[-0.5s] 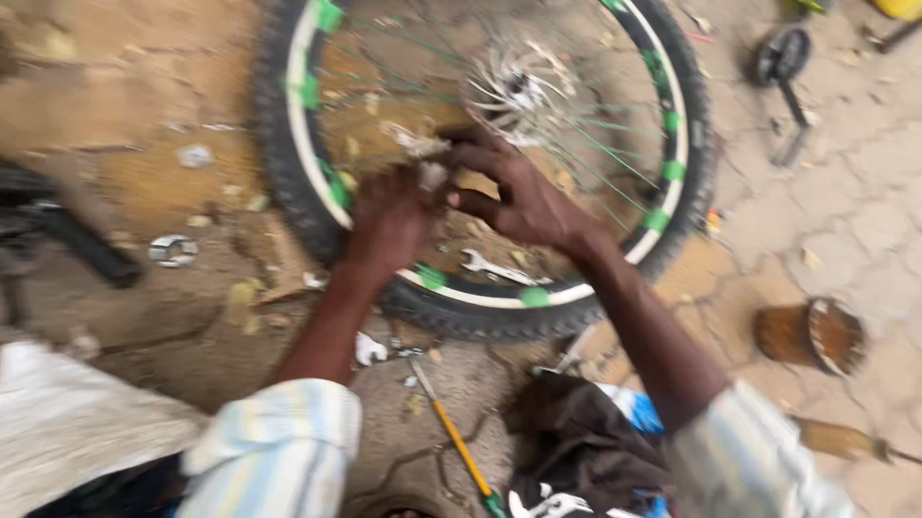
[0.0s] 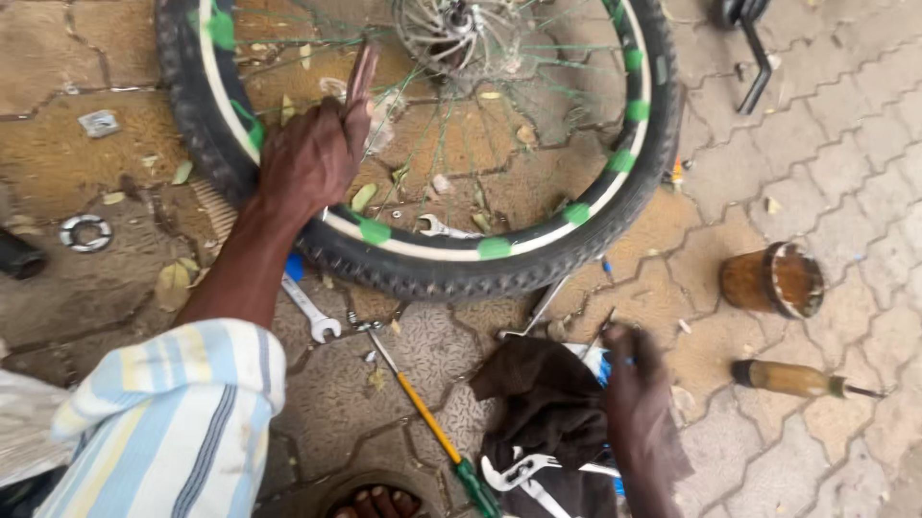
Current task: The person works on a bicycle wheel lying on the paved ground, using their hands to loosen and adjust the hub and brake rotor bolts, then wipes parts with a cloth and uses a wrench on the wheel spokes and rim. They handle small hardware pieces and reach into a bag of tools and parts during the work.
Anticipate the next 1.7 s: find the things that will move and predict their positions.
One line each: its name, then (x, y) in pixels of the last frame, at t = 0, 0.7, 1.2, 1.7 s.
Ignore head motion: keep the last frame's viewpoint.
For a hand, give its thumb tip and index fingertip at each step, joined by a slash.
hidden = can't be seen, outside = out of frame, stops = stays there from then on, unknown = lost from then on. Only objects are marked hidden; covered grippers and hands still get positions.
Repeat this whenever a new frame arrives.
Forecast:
yellow screwdriver with green handle: (435, 429) (518, 386) (476, 368) (465, 315)
right hand: (617, 339)/(612, 334) (539, 422)/(526, 392) (513, 417)/(514, 369) (519, 355)/(517, 325)

